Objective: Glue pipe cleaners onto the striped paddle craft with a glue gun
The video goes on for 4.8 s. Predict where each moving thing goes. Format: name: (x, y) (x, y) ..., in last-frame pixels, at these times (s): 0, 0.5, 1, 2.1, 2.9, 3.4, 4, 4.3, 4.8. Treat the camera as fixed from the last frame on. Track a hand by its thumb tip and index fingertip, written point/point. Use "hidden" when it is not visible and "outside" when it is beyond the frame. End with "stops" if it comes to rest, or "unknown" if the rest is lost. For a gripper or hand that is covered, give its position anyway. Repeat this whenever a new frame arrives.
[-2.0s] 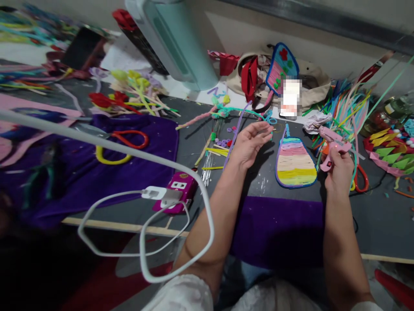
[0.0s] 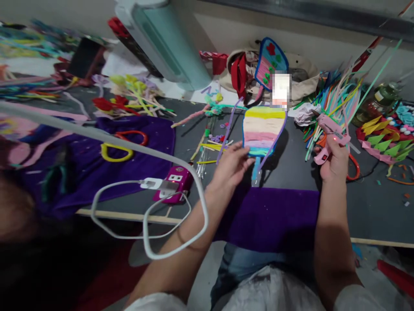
striped paddle craft: (263, 130) (274, 147) (274, 143) stops
pink glue gun: (332, 136) (324, 137) (327, 139) (310, 154) stops
left hand: (255, 148)/(247, 144) (259, 163)/(256, 160) (283, 165)/(279, 162) (280, 168)/(282, 160) (278, 174)/(281, 168) (281, 171)/(282, 166) (275, 166)/(279, 160) stops
right hand: (329, 134)/(329, 134) (318, 134)/(318, 136) (318, 138)/(315, 139) (304, 159)/(302, 160) (302, 159)/(300, 156) (302, 160)/(299, 155) (301, 158)/(300, 162) stops

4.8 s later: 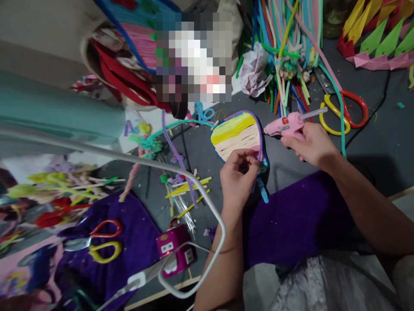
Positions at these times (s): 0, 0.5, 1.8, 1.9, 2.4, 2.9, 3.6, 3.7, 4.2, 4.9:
pink glue gun: (288, 125) (288, 125) (287, 128) (287, 128) (287, 128) (287, 130) (287, 131) (287, 131) (287, 133) (287, 136)
right hand: (280, 138)/(283, 142) (280, 138)/(284, 142) (280, 141)/(282, 144) (280, 141)/(282, 144) (281, 142)/(282, 144) (281, 144)/(283, 146) (281, 146)/(286, 150) (281, 146)/(285, 149) (283, 147)/(287, 150) (283, 150)/(288, 152)

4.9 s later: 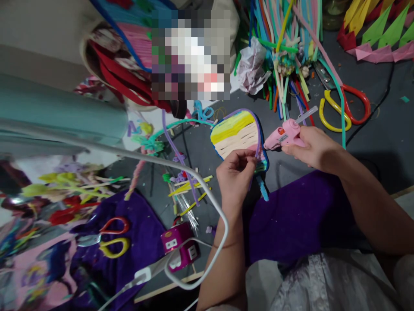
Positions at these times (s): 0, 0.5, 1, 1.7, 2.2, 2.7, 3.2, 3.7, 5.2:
pink glue gun: (286, 134) (286, 135) (286, 137) (293, 123) (305, 100) (358, 72) (286, 67) (278, 80) (280, 88)
left hand: (255, 159)/(254, 154) (256, 159)/(255, 154) (256, 159)/(255, 155) (260, 164)/(261, 158) (258, 167)/(263, 157) (260, 163)/(266, 158) stops
right hand: (282, 148)/(287, 150) (283, 150)/(295, 153) (283, 151)/(293, 154) (287, 138)/(294, 146) (294, 116)/(299, 112) (352, 84)/(357, 91) (283, 89)/(298, 77) (276, 89)/(278, 74) (337, 101)/(332, 104)

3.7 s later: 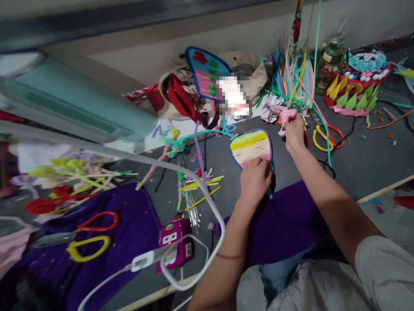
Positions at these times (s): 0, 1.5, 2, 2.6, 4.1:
left hand: (267, 170)/(270, 165) (267, 169)/(270, 165) (269, 168)/(272, 166) (273, 165)/(276, 159) (267, 171)/(269, 167)
right hand: (283, 121)/(285, 112) (322, 128)/(319, 129) (296, 145)/(306, 154) (203, 120)/(213, 126) (274, 147)/(269, 149)

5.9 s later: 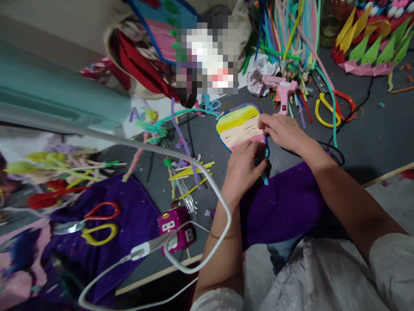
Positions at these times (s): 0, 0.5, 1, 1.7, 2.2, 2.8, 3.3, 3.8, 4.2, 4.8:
right hand: (268, 129)/(259, 130) (267, 125)/(258, 125) (271, 127)/(260, 128) (269, 129)/(258, 130) (268, 130)/(259, 131) (267, 131)/(257, 132) (270, 134)/(261, 137) (269, 136)/(260, 139) (271, 131)/(260, 133) (267, 125)/(258, 120)

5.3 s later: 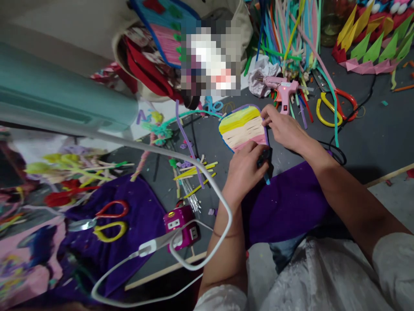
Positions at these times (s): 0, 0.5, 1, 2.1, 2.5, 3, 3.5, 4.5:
left hand: (264, 162)/(269, 152) (264, 162)/(268, 152) (267, 167)/(267, 152) (258, 166)/(268, 161) (258, 165)/(268, 160) (258, 162)/(268, 160) (258, 157)/(269, 159) (251, 165)/(268, 159)
right hand: (271, 127)/(259, 119) (275, 135)/(269, 138) (272, 142)/(263, 145) (272, 142)/(264, 145) (273, 143)/(265, 149) (273, 144)/(267, 151) stops

